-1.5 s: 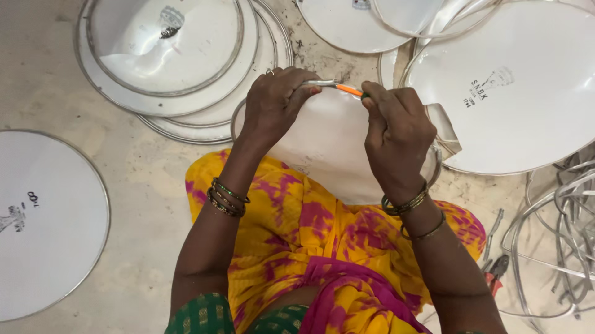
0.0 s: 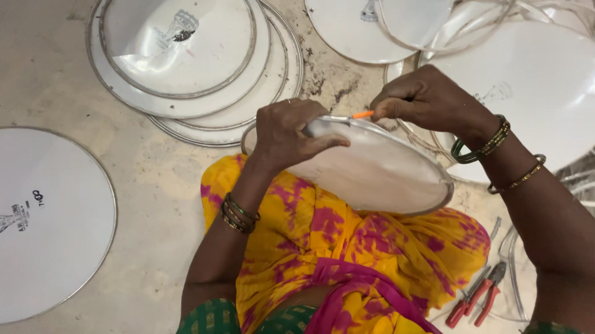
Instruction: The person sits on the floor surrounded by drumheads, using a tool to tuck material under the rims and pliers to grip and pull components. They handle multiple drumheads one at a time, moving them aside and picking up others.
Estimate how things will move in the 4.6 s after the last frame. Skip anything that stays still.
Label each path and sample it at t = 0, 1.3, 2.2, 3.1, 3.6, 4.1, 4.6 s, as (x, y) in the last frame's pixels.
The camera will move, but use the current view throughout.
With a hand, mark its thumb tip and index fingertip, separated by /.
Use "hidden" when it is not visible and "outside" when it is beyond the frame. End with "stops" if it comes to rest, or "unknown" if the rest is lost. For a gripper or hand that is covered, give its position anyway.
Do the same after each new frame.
translucent drumhead with metal rim: (351, 165) (344, 145) (343, 142) (414, 82) (394, 125) (365, 120) (375, 107)
small orange and green screwdriver: (372, 113) (361, 96) (342, 94) (377, 103) (395, 191) (441, 200) (497, 254)
left hand: (350, 143)/(323, 119) (333, 105)/(296, 96) (318, 91)/(304, 85) (323, 115)/(325, 91) (396, 138)/(380, 99) (353, 92)/(325, 71) (341, 92)/(336, 92)
right hand: (378, 113)/(376, 116) (356, 111)/(358, 90) (341, 101)/(349, 99) (357, 112)/(360, 96) (372, 189)/(367, 182) (399, 201)/(393, 189) (474, 256)/(480, 254)

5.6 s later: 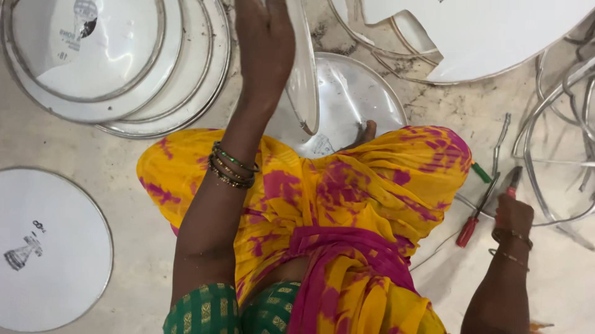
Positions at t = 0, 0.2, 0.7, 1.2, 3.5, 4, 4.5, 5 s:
translucent drumhead with metal rim: (297, 51) (302, 56) (296, 57) (291, 58) (278, 47) (282, 40) (264, 28) (245, 17)
red-handled pliers: (510, 190) (533, 191) (406, 173) (325, 178) (322, 206) (313, 179) (281, 144) (268, 128)
left hand: outside outside/(279, 12) (274, 0)/(270, 17) (261, 6)/(260, 20) outside outside outside outside
right hand: (497, 190)/(493, 197) (529, 195)/(525, 192) (420, 205)/(392, 175) (358, 201)/(348, 210) (316, 221)/(291, 204) (307, 203)/(275, 165) (272, 152)/(252, 147) (265, 138)/(248, 141)

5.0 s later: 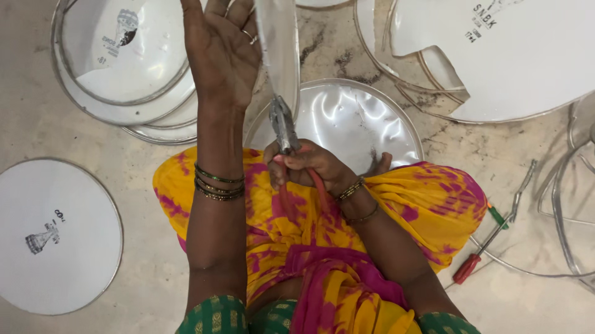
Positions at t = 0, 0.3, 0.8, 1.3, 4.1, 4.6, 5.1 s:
translucent drumhead with metal rim: (279, 42) (276, 45) (285, 47) (293, 48) (288, 14) (271, 28) (255, 41)
red-handled pliers: (291, 153) (288, 155) (307, 134) (294, 128) (558, 149) (532, 252) (502, 265)
short metal rim strip: hidden hidden hidden hidden (545, 117) (530, 199) (530, 199)
right hand: (286, 159)/(268, 159) (283, 158)/(271, 162) (302, 125)/(290, 133) (282, 129)/(281, 132) (547, 173)/(575, 154) (517, 254)/(526, 248) (472, 206)/(481, 203)

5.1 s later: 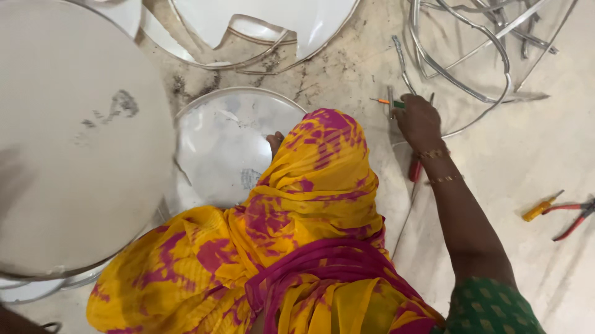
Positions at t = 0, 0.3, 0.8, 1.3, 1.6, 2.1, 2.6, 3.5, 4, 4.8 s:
translucent drumhead with metal rim: (70, 137) (85, 145) (102, 107) (46, 133) (31, 179) (110, 146) (122, 134) (125, 147) (121, 153) (113, 151)
small orange and green screwdriver: (392, 103) (393, 104) (395, 84) (172, 209) (149, 254) (194, 125) (251, 109) (59, 167) (35, 173) (42, 165)
red-handled pliers: (438, 155) (430, 172) stops
left hand: (12, 171)/(1, 171) (6, 175)/(18, 174) (36, 129)/(45, 123) (32, 150)/(5, 116) (66, 179)/(18, 152) (9, 116)/outside outside (63, 124)/(55, 107) (75, 131)/(65, 116) (59, 122)/(48, 106)
right hand: (397, 114)/(403, 105) (404, 100)/(403, 95) (400, 91)/(410, 86) (230, 199)/(213, 165) (195, 225)/(177, 195) (237, 107)/(227, 91) (301, 90)/(287, 63) (144, 110)/(120, 95) (126, 114)/(112, 102) (130, 118)/(110, 104)

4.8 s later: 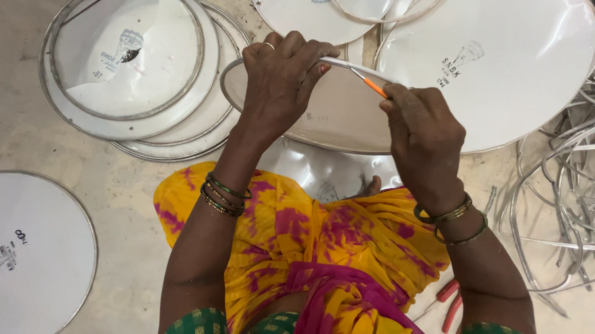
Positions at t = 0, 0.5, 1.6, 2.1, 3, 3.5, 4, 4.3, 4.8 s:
translucent drumhead with metal rim: (330, 105) (330, 101) (331, 101) (333, 102) (334, 115) (333, 119) (339, 132) (334, 130) (332, 106)
small orange and green screwdriver: (383, 94) (395, 85) (401, 77) (390, 72) (393, 96) (385, 105) (369, 120) (364, 118) (369, 82)
left hand: (328, 65)/(331, 52) (333, 61)/(334, 47) (339, 59)/(341, 48) (338, 61)/(345, 51) (338, 87)/(344, 82) (337, 95)/(347, 89) (328, 108)/(339, 98) (325, 108)/(336, 97) (322, 69)/(329, 61)
right hand: (384, 101)/(388, 85) (400, 87)/(395, 75) (396, 82)/(401, 72) (390, 88)/(397, 79) (392, 102)/(389, 93) (390, 112)/(380, 102) (372, 122)/(364, 118) (366, 120)/(354, 119) (358, 84)/(372, 62)

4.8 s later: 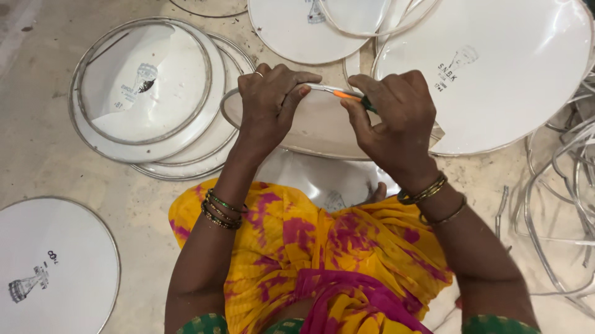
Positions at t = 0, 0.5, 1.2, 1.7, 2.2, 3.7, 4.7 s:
translucent drumhead with metal rim: (324, 121) (321, 106) (322, 121) (327, 174) (325, 177) (325, 128) (335, 182)
small orange and green screwdriver: (353, 97) (338, 89) (340, 109) (351, 173) (356, 170) (321, 129) (393, 233)
left hand: (310, 88)/(317, 80) (302, 65)/(306, 60) (304, 85)/(309, 78) (307, 159)/(313, 149) (304, 172)/(309, 164) (293, 118)/(295, 110) (307, 211)/(307, 198)
right hand: (344, 99)/(354, 79) (333, 90)/(347, 90) (331, 115)/(345, 111) (346, 188)/(360, 181) (356, 185)/(369, 174) (314, 130)/(321, 124) (407, 249)/(401, 226)

